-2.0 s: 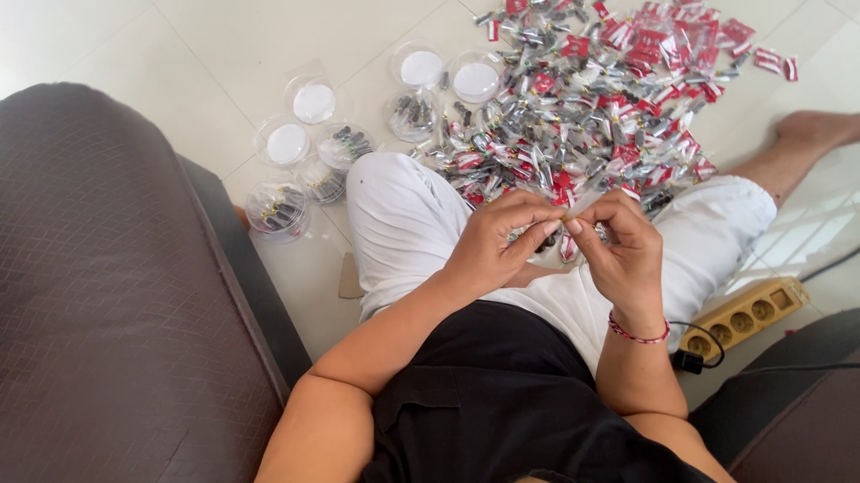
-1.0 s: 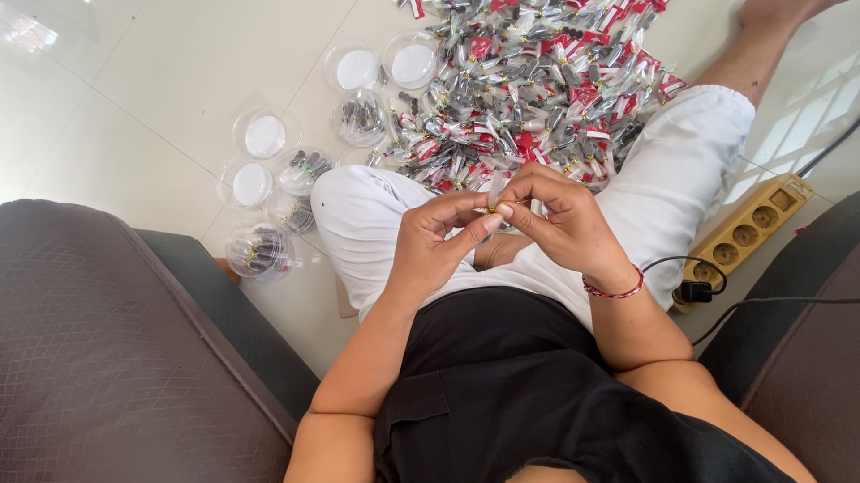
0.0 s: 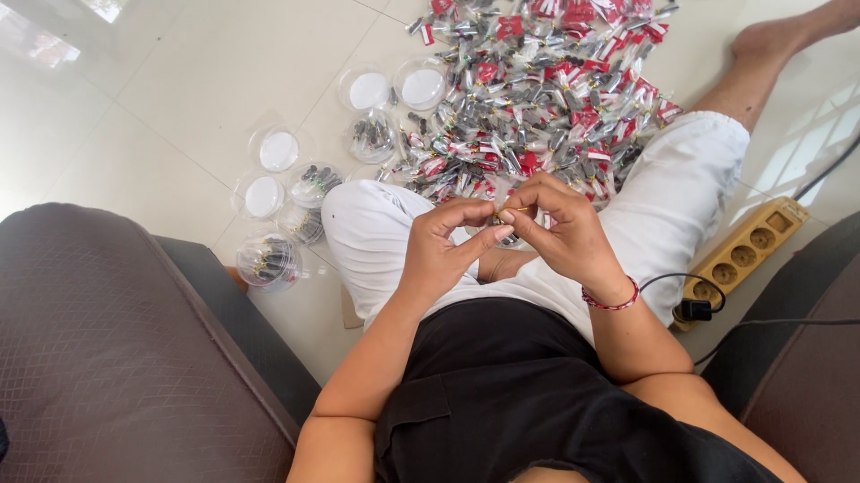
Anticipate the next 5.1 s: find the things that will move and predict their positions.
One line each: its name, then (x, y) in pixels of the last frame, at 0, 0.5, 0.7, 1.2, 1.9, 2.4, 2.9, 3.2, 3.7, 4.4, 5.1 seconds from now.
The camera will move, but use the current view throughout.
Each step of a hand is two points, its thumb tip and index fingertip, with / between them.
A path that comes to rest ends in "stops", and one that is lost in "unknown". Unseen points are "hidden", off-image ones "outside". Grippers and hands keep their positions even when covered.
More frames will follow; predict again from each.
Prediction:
small clear packet of dark pieces with gold twist tie: (500, 219) (505, 218) (509, 228) (510, 225) (513, 227) (502, 225) (505, 220) (508, 222) (508, 215) (504, 212) (518, 207)
left hand: (507, 234)/(496, 207) (509, 239)/(501, 213) (515, 249)/(510, 220) (502, 232)/(502, 213) (506, 230)/(502, 214) (497, 219)/(500, 207) (502, 231)/(497, 210) (506, 233)/(498, 211) (500, 222)/(497, 208) (494, 216)/(492, 207) (502, 223)/(502, 204)
right hand: (503, 214)/(505, 215) (506, 220)/(514, 221) (507, 230)/(518, 231) (518, 221)/(523, 225) (521, 223)/(532, 224) (513, 218)/(520, 225) (510, 218)/(520, 221) (520, 216)/(525, 219) (514, 212)/(521, 214) (506, 211)/(515, 217) (523, 207)/(530, 210)

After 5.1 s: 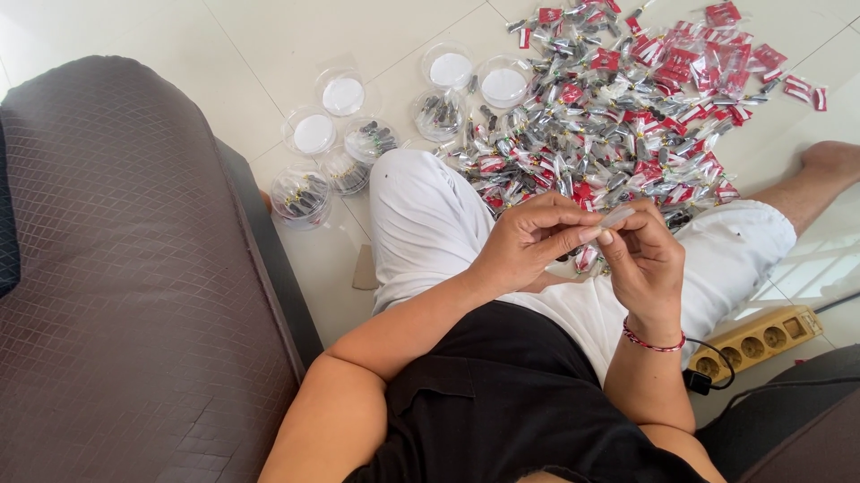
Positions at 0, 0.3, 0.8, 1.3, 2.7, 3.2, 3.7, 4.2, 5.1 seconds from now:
small clear packet of dark pieces with gold twist tie: (603, 225) (601, 232) (599, 235) (601, 237) (597, 243) (594, 268) (600, 235) (601, 266) (604, 247)
left hand: (589, 235)/(595, 217) (592, 238)/(598, 218) (593, 240)/(587, 219) (595, 245)/(586, 228) (595, 249)/(585, 229) (592, 273)/(594, 238) (604, 260)/(607, 223) (592, 273)/(601, 254) (598, 270)/(611, 255)
right hand: (603, 228)/(607, 234) (604, 234)/(609, 237) (606, 234)/(611, 237) (607, 238)/(612, 232) (606, 245)/(607, 239) (595, 266)/(590, 260) (595, 236)/(596, 238) (609, 268)/(603, 265) (606, 254)/(623, 240)

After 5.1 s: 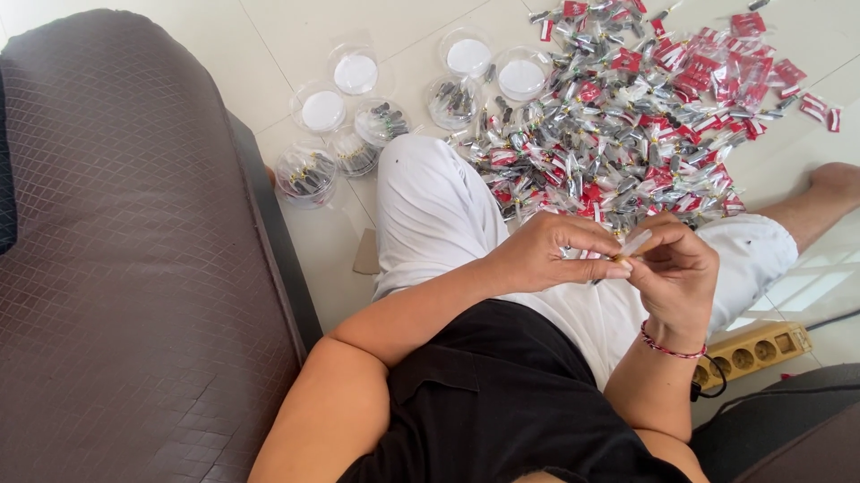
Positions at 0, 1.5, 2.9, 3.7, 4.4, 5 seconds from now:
small clear packet of dark pieces with gold twist tie: (622, 254) (556, 196) hidden hidden hidden hidden
left hand: (616, 276)/(630, 262) (559, 199)/(562, 205) (525, 269)/(526, 251) (516, 215)/(518, 202) (515, 218)/(520, 196) (513, 215)/(520, 207)
right hand: (622, 260)/(640, 248) (559, 230)/(558, 221) (546, 209)/(548, 205) (541, 206)/(533, 201) (522, 207)/(523, 209) (520, 211)/(524, 211)

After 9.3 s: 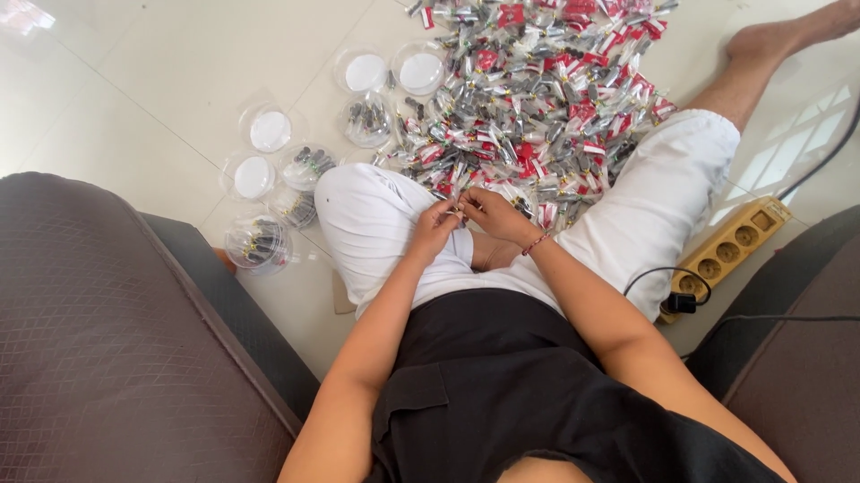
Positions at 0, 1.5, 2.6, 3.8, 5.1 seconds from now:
small clear packet of dark pieces with gold twist tie: (457, 209) (453, 211) (455, 208) (465, 199) (497, 196)
left hand: (459, 213)/(459, 200) (457, 216)/(451, 210) (459, 211)/(452, 197) (470, 209)/(475, 214) (474, 223)/(475, 214)
right hand: (461, 205)/(463, 209) (461, 208)/(462, 212) (460, 198)/(452, 204) (474, 173)/(463, 184) (496, 198)/(497, 191)

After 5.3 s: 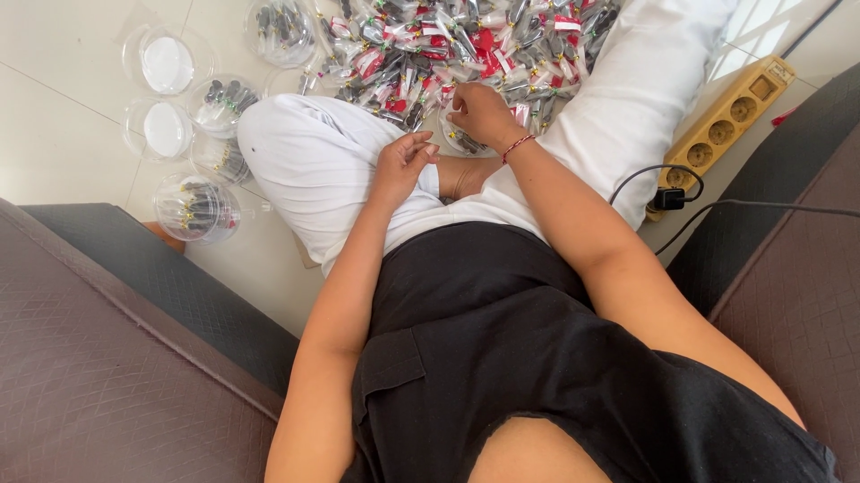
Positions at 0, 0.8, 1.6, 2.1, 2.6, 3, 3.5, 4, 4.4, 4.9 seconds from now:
slim clear packet of dark pieces with gold twist tie: hidden hidden hidden hidden hidden outside (404, 108) (407, 112) (411, 117) (412, 121)
left hand: (434, 148)/(434, 136) (425, 147)/(426, 133) (431, 147)/(431, 133) (437, 151)/(437, 138) (437, 151)/(440, 139) (433, 141)/(436, 131) (402, 120)/(399, 103) (407, 124)/(403, 109) (410, 129)/(397, 102) (413, 128)/(408, 105)
right hand: (450, 116)/(457, 110) (452, 121)/(455, 110) (481, 58)/(488, 66) (497, 12)/(502, 2) outside outside (415, 114)/(410, 107) (414, 120)/(413, 112) stops

